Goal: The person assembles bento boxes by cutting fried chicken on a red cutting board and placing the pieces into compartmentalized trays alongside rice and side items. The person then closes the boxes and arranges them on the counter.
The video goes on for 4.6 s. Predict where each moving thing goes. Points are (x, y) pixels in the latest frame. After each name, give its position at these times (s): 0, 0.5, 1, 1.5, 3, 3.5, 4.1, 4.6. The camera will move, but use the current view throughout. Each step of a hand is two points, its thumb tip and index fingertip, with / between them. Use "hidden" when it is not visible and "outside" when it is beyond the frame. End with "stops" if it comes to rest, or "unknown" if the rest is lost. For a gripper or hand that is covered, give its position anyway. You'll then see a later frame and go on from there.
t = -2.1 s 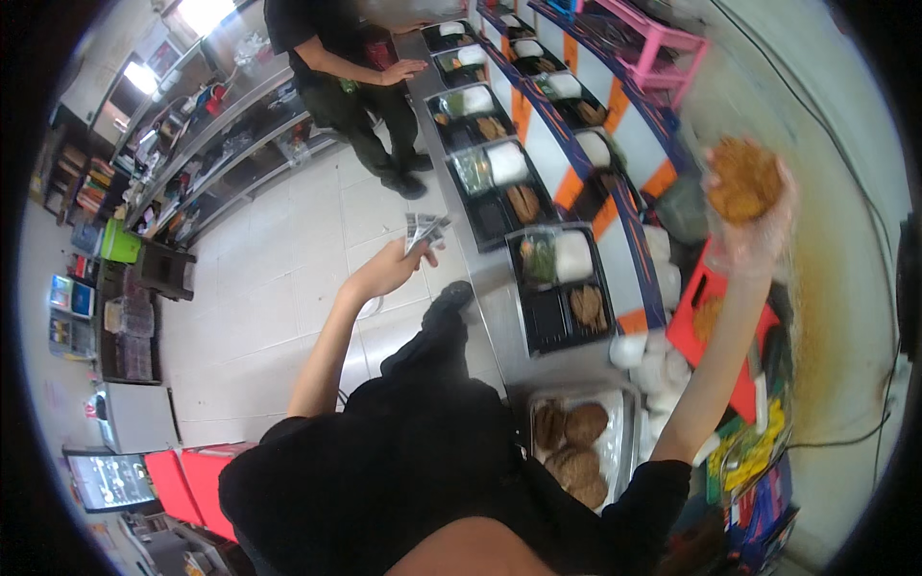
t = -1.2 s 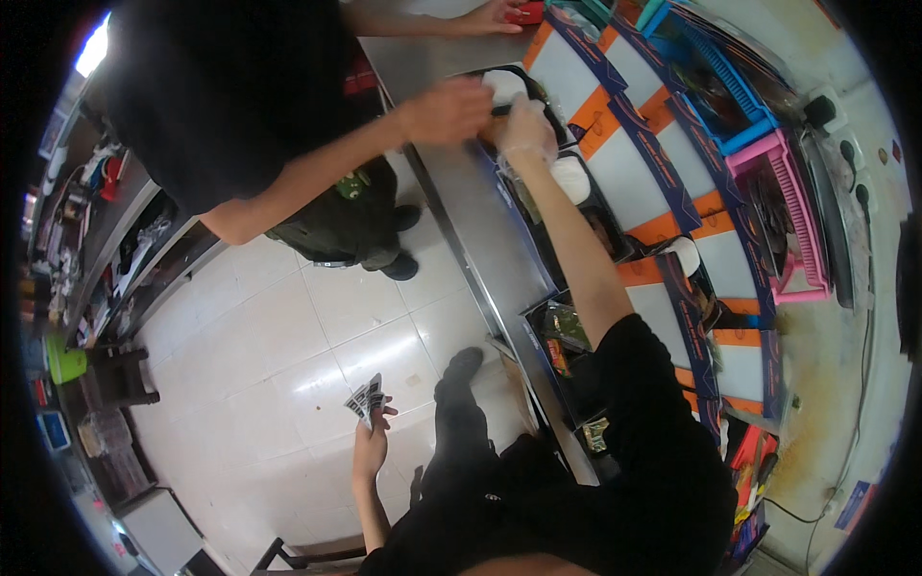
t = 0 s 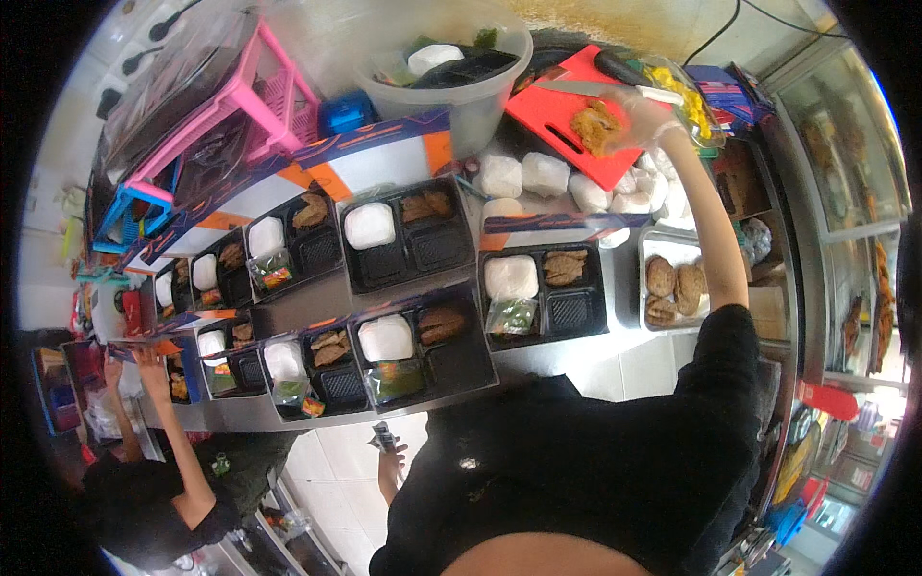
bunch of paper order slips: (383, 436) (392, 450) (395, 444) (375, 476) hidden hidden (606, 262) (808, 261)
fried chicken cutlet: (595, 127) (585, 129) (543, 60) (159, 284) hidden hidden hidden hidden
steel tray of brown patties: (677, 281) (677, 281) (677, 281) (677, 281) (677, 281) (677, 281) (690, 280) (836, 284)
left hand: (392, 443)/(397, 438) (401, 451)/(406, 446) (404, 447)/(406, 440) (386, 480)/(374, 468) (179, 387)/(176, 384) (470, 388)/(458, 377) (617, 272)/(596, 277) (810, 271)/(806, 274)
right hand: (606, 145)/(597, 95) (586, 140)/(586, 121) (543, 16)/(501, 24) (147, 307)/(150, 297) (736, 237)/(735, 226) (739, 320)/(741, 309) (708, 292)/(703, 291) (847, 301)/(847, 300)

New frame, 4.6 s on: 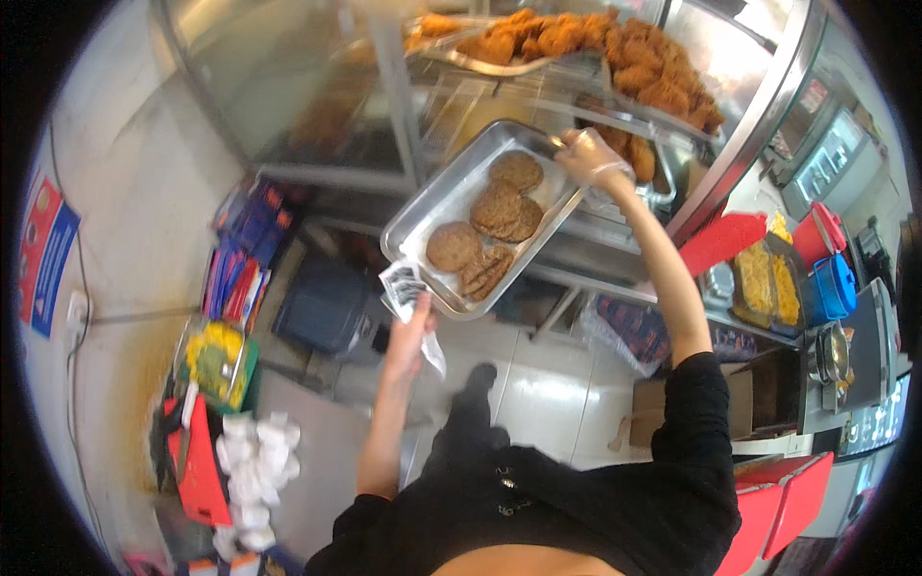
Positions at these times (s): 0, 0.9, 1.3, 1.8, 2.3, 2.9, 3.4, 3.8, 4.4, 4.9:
bunch of paper order slips: (405, 292) (536, 210) (515, 226) (463, 219) (389, 20) outside (404, 2) (150, 423) outside (426, 521)
steel tray of brown patties: (484, 219) (515, 136) (515, 136) (515, 136) (515, 136) (515, 136) (515, 136) hidden hidden hidden
large steel tray of fried chicken cutlets: hidden outside outside outside outside outside outside (476, 312) (380, 539) (354, 500)
left hand: (422, 294)/(428, 299) (542, 220)/(554, 236) (518, 248)/(534, 263) (471, 242)/(492, 249) (426, 38)/(450, 30) outside outside (232, 465)/(228, 420) outside (436, 517)/(426, 507)
right hand: (560, 158)/(565, 149) (744, 5)/(736, 6) (512, 188)/(510, 191) (475, 177)/(474, 180) outside (777, 23)/(774, 31) (823, 120)/(819, 102) (779, 302)/(798, 243) (452, 461)/(420, 440) (327, 404)/(315, 399)

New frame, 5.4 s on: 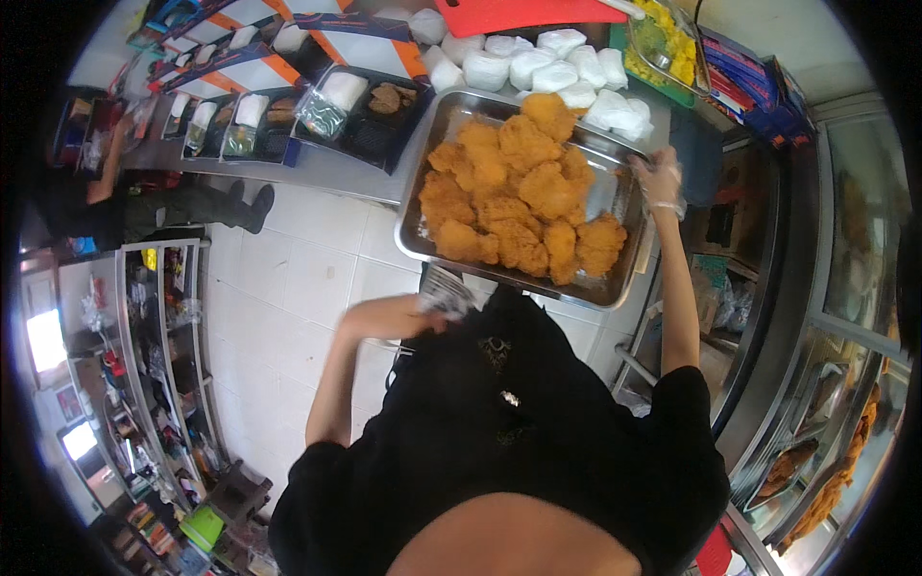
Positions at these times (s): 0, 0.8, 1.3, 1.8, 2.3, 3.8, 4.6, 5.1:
bunch of paper order slips: (445, 295) (402, 207) (397, 211) (367, 189) (346, 181) (287, 124) outside outside
large steel tray of fried chicken cutlets: (524, 199) (542, 197) (531, 172) stops
fried chicken cutlet: hidden (547, 158) (538, 147) (510, 12) outside stops
left hand: (442, 319)/(451, 321) (405, 220)/(408, 221) (399, 223)/(404, 227) (372, 200)/(378, 206) (351, 192)/(360, 206) (295, 134)/(317, 114) outside outside
right hand: (636, 159)/(651, 154) (651, 162)/(661, 172) (532, 151)/(551, 121) (511, 15)/outside (561, 101)/(559, 78) outside (580, 24)/(592, 21) (521, 25)/(533, 27)

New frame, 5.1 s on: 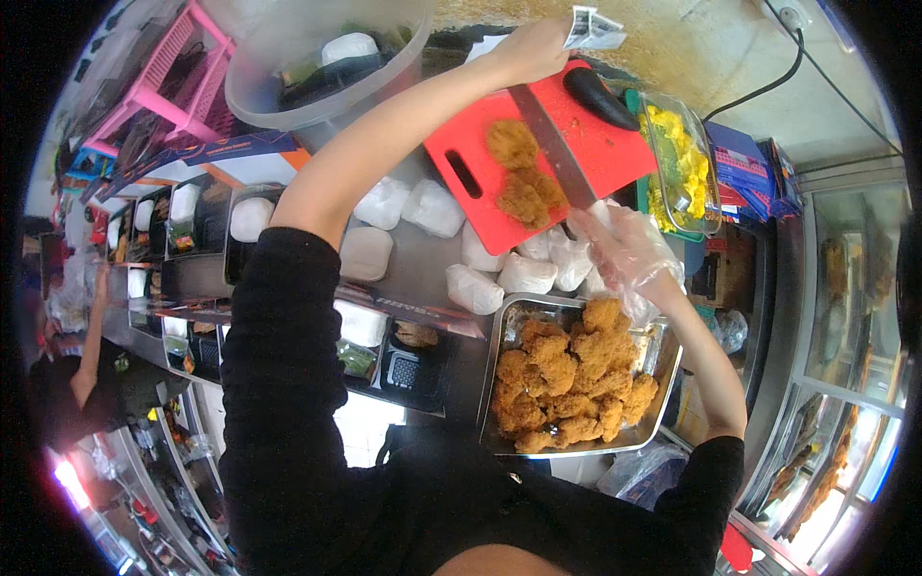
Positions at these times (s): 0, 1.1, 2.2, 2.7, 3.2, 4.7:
bunch of paper order slips: (588, 30) (554, 63) (537, 88) (471, 63) (570, 71) (183, 245)
white-handled kitchen knife: (565, 166) (544, 187) (535, 209) (557, 180) (566, 181) (594, 144)
left hand: (570, 48)/(571, 34) (543, 79)/(554, 70) (523, 103)/(539, 89) (547, 59)/(578, 42) (552, 80)/(568, 71) (88, 148)/(111, 102)
right hand: (579, 238)/(585, 228) (583, 271)/(565, 240) (544, 277)/(553, 255) (580, 228)/(586, 235) (591, 247)/(578, 222) (521, 192)/(551, 156)

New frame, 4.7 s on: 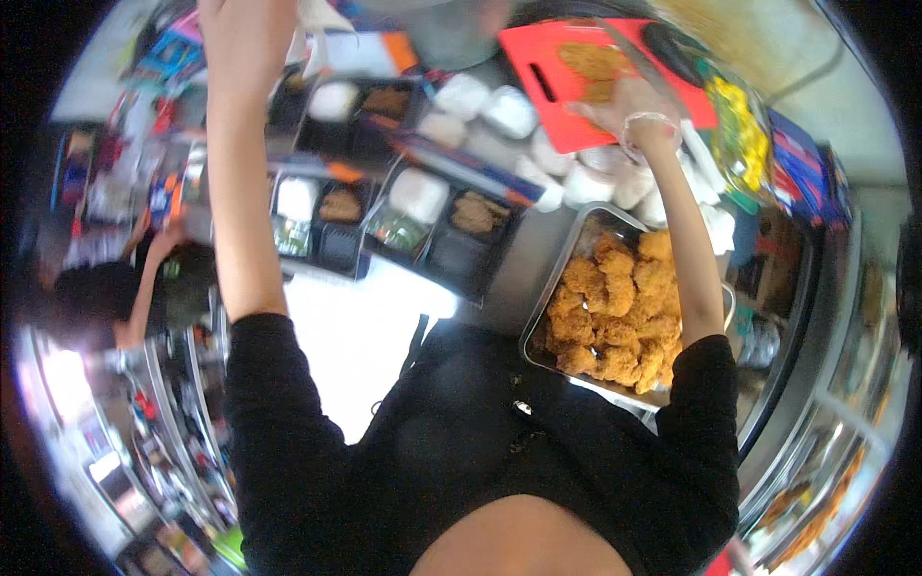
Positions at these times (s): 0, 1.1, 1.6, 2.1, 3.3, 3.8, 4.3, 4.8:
bunch of paper order slips: (317, 22) (208, 355) (204, 316) (200, 327) (205, 316) (160, 272) (164, 324) (164, 330)
fried chicken cutlet: (601, 92) (223, 112) (234, 108) (230, 111) hidden (229, 117) stops
fried chicken cutlet: (589, 60) (589, 60) (589, 60) (589, 60) (589, 60) (589, 60) (588, 67) (689, 52)
left hand: outside (209, 343)/(216, 333) (206, 305)/(213, 299) (202, 316)/(208, 310) (207, 308)/(216, 302) (169, 261)/(174, 252) (170, 312)/(174, 298) (170, 323)/(180, 305)
right hand: (595, 110)/(625, 89) (233, 128)/(245, 101) (252, 106)/(253, 99) (239, 107)/(235, 99) (235, 120)/(236, 113) outside (573, 62)/(602, 61) (702, 31)/(678, 21)

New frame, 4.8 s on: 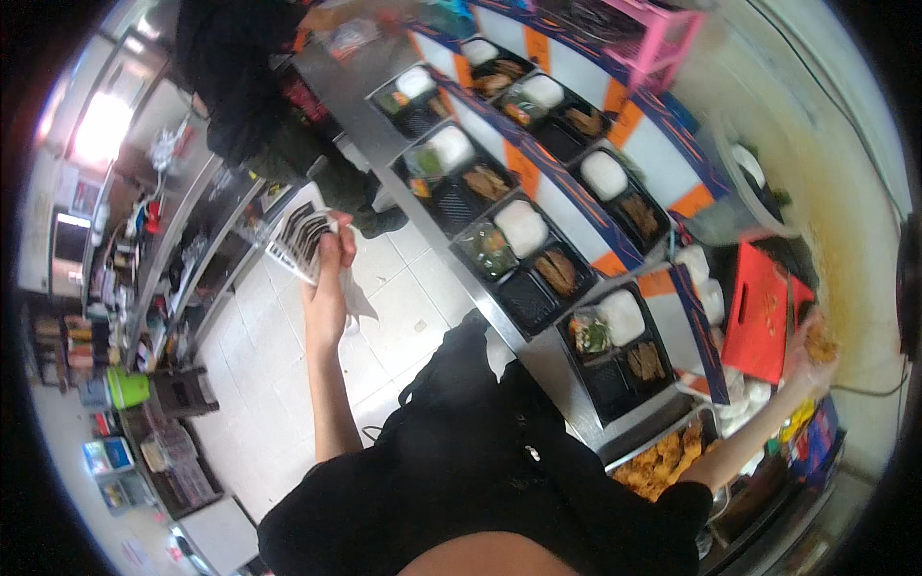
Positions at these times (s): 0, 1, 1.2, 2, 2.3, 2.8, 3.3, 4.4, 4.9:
bunch of paper order slips: (305, 239) (249, 263) (262, 237) (337, 201) (321, 183) (653, 337) (681, 390) (686, 360) (815, 238)
fried chicken cutlet: (820, 341) (417, 124) (410, 120) (410, 120) (410, 120) (410, 120) (410, 120) (410, 120) hidden
fried chicken cutlet: hidden hidden hidden hidden hidden hidden (706, 469) (765, 336) (765, 336)
fried chicken cutlet: hidden hidden hidden hidden hidden (719, 454) (719, 454) (737, 458) (797, 363)
left hand: (326, 242)/(345, 228) (260, 254)/(271, 249) (275, 231)/(288, 227) (349, 207)/(362, 203) (336, 187)/(357, 182) (659, 353)/(665, 363) (688, 399)/(690, 395) (694, 369)/(696, 360) (813, 270)/(786, 272)
right hand: (836, 333)/(827, 313) (437, 118)/(444, 106) (427, 120)/(434, 112) (426, 194)/(436, 170) (432, 201)/(446, 194) (697, 485)/(699, 487) (699, 469)/(710, 467) (721, 445)/(752, 451) (784, 368)/(801, 356)

